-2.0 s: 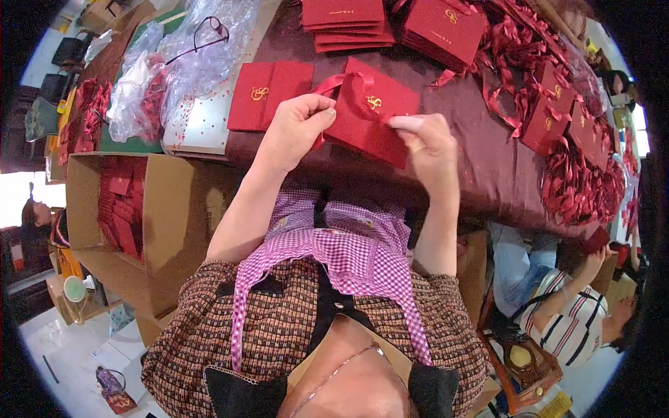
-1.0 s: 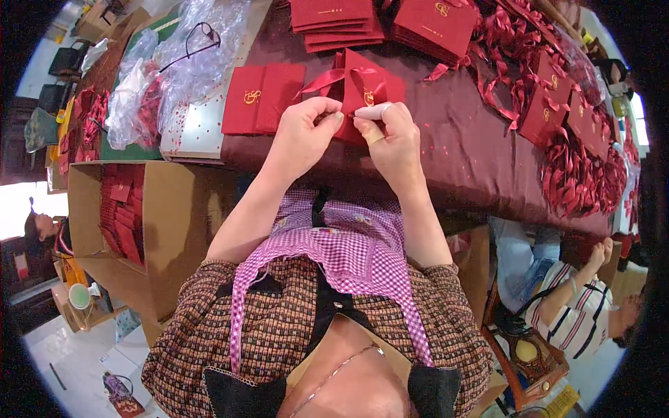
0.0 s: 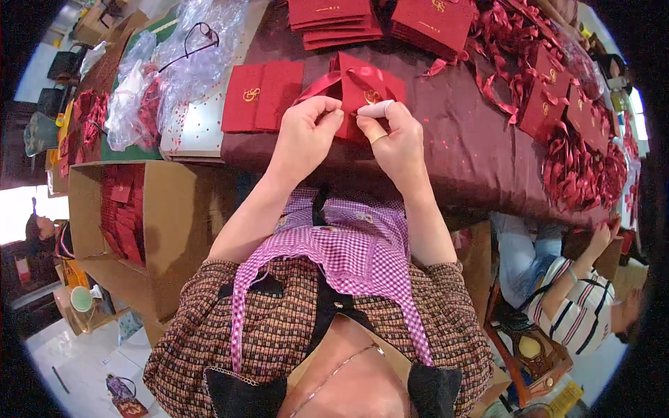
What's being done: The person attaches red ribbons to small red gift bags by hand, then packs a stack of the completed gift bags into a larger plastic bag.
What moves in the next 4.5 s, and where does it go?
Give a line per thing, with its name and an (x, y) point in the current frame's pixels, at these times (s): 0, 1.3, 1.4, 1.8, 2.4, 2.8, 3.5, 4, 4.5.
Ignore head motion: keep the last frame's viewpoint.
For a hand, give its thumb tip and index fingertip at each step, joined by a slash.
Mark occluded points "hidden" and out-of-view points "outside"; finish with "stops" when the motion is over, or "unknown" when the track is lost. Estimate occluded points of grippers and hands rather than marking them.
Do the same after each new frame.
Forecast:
red gift bag with gold logo: (368, 92) (367, 90) (370, 90) (363, 115) (379, 182) (362, 177) (352, 148) (352, 131) outside
red satin ribbon: (358, 76) (364, 81) (364, 82) (360, 88) (357, 120) (333, 128) (330, 93) (329, 90) outside
left hand: (339, 112)/(341, 107) (339, 120)/(343, 111) (340, 122)/(343, 113) (345, 124)/(352, 111) (351, 157)/(358, 151) (289, 96)/(295, 93) (313, 109)/(323, 95) (289, 108)/(297, 90) (227, 111)/(231, 99)
right hand: (364, 119)/(367, 114) (359, 126)/(358, 122) (358, 123)/(357, 118) (369, 128)/(378, 115) (373, 148)/(376, 136) (379, 168)/(389, 161) (371, 189)/(372, 121) (400, 152)/(378, 125) outside

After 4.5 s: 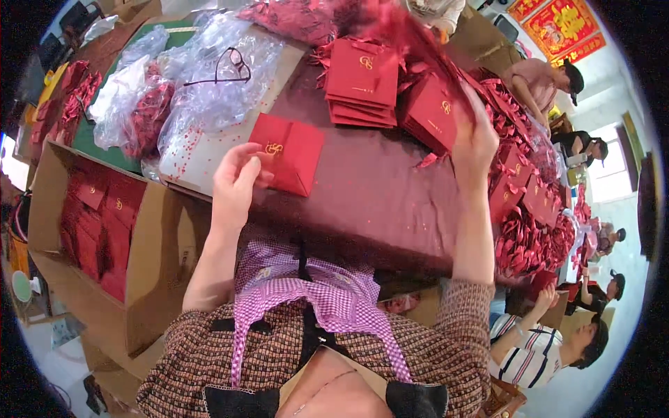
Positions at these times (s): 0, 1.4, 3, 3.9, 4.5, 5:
red gift bag with gold logo: (431, 57) (447, 120) stops
red gift bag with gold logo: (286, 154) (282, 160) (335, 196) (339, 216) (339, 211) (345, 223)
red satin ribbon: (389, 23) (449, 94) hidden hidden hidden hidden
red satin ribbon: hidden (450, 179) (416, 213) (420, 215) (428, 214) (428, 212)
left hand: (255, 157)/(260, 146) (264, 143)/(253, 135) (321, 181)/(323, 164) (337, 195)/(347, 177) (335, 185)/(340, 177) (339, 188)/(343, 184)
right hand: (459, 109)/(458, 89) (444, 207)/(447, 203) (357, 181)/(360, 174) (356, 185)/(363, 186) (362, 195)/(368, 187) (368, 193)/(363, 183)

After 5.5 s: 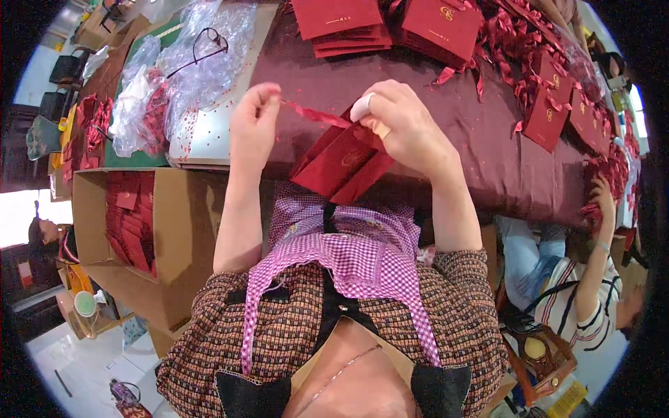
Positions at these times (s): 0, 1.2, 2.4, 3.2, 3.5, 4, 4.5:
red gift bag with gold logo: (345, 160) (341, 126) (345, 117) (350, 109) (351, 106) (358, 104) (362, 105)
red satin ribbon: (319, 115) (376, 106) (345, 97) (348, 96) (352, 96) stops
left hand: (275, 97)/(278, 94) (304, 118)/(296, 122) (312, 125)/(318, 117) (319, 127)/(321, 120) (319, 126)/(321, 120) (326, 128)/(327, 122) (328, 134)/(330, 126)
right hand: (370, 121)/(365, 116) (435, 126)/(427, 113) (340, 140)/(343, 134) (341, 134)/(350, 135) (341, 131)/(351, 134) (344, 133)/(357, 137) (347, 142)/(355, 141)

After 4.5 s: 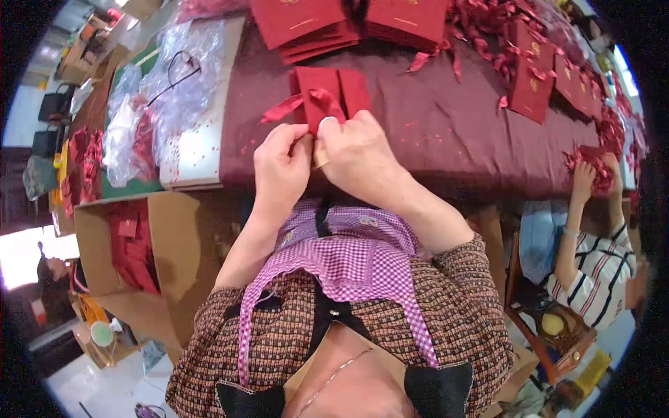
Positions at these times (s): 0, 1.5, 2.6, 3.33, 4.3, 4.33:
red gift bag with gold logo: (333, 104) (334, 207) (340, 197) (325, 152) (332, 140) (332, 141)
red satin ribbon: (324, 100) (305, 174) (338, 147) (353, 139) hidden hidden
red satin ribbon: (418, 63) (418, 63) (418, 63) (431, 72) (415, 105) (415, 106)
left hand: (305, 139)/(305, 131) (282, 155)/(284, 157) (300, 158)/(300, 153) (276, 134)/(273, 129) (299, 131)/(299, 121) (300, 132)/(300, 121)
right hand: (324, 144)/(331, 142) (343, 202)/(345, 197) (348, 141)/(339, 140) (422, 92)/(422, 89) (349, 139)/(347, 128) (345, 134)/(343, 124)

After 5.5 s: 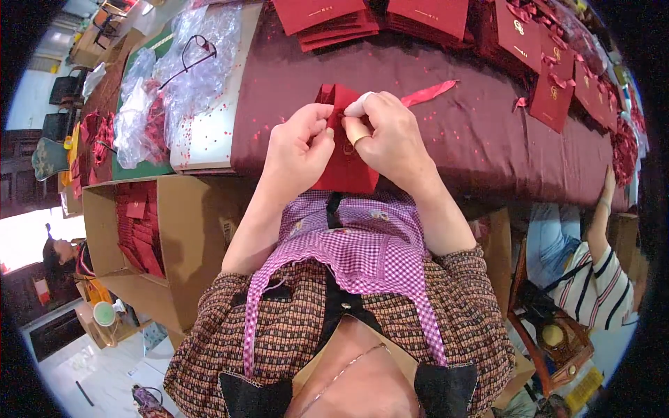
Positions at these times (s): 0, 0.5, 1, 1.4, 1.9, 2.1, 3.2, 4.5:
red gift bag with gold logo: (345, 149) (350, 153) (352, 160) (355, 162) (356, 173) (353, 172) (369, 162) (341, 128)
red satin ribbon: (423, 95) (426, 95) (459, 95) (475, 102) (480, 115) (480, 114) (362, 107) (347, 79)
left hand: (326, 132)/(329, 111) (326, 137)/(329, 114) (321, 133)/(330, 115) (324, 129)/(332, 122) (320, 145)/(329, 136) (328, 147)/(334, 140) (322, 156)/(317, 146) (295, 130)/(292, 129)
right hand: (352, 118)/(357, 116) (351, 120)/(354, 113) (351, 126)/(359, 114) (353, 134)/(358, 114) (363, 148)/(363, 146) (361, 153)/(360, 147) (375, 121)/(368, 109) (409, 113)/(409, 105)

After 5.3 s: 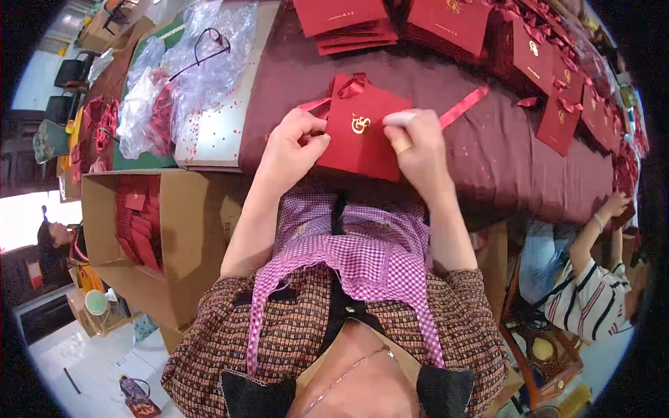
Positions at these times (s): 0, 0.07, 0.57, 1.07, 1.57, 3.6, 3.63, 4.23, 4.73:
red gift bag with gold logo: (362, 129) (362, 130) (374, 139) (355, 119) (359, 120) (354, 98) (353, 98) (365, 103) (365, 152)
red satin ribbon: (353, 87) (355, 87) (381, 106) (394, 83) (372, 87) (360, 81) (360, 81) (335, 95) (320, 118)
left hand: (325, 138)/(323, 127) (326, 140)/(324, 129) (326, 141)/(326, 131) (320, 127)/(318, 123) (322, 130)/(316, 126) (334, 137)/(335, 121) (334, 138)/(336, 120) (338, 143)/(345, 124) (337, 160)/(342, 151)
right hand: (391, 129)/(393, 124) (416, 113)/(418, 106) (410, 93)/(394, 81) (452, 106)/(442, 91) (408, 111)/(414, 103) (356, 133)/(363, 133) (356, 134)/(364, 134) (368, 143)/(375, 141) (359, 156)/(350, 130)

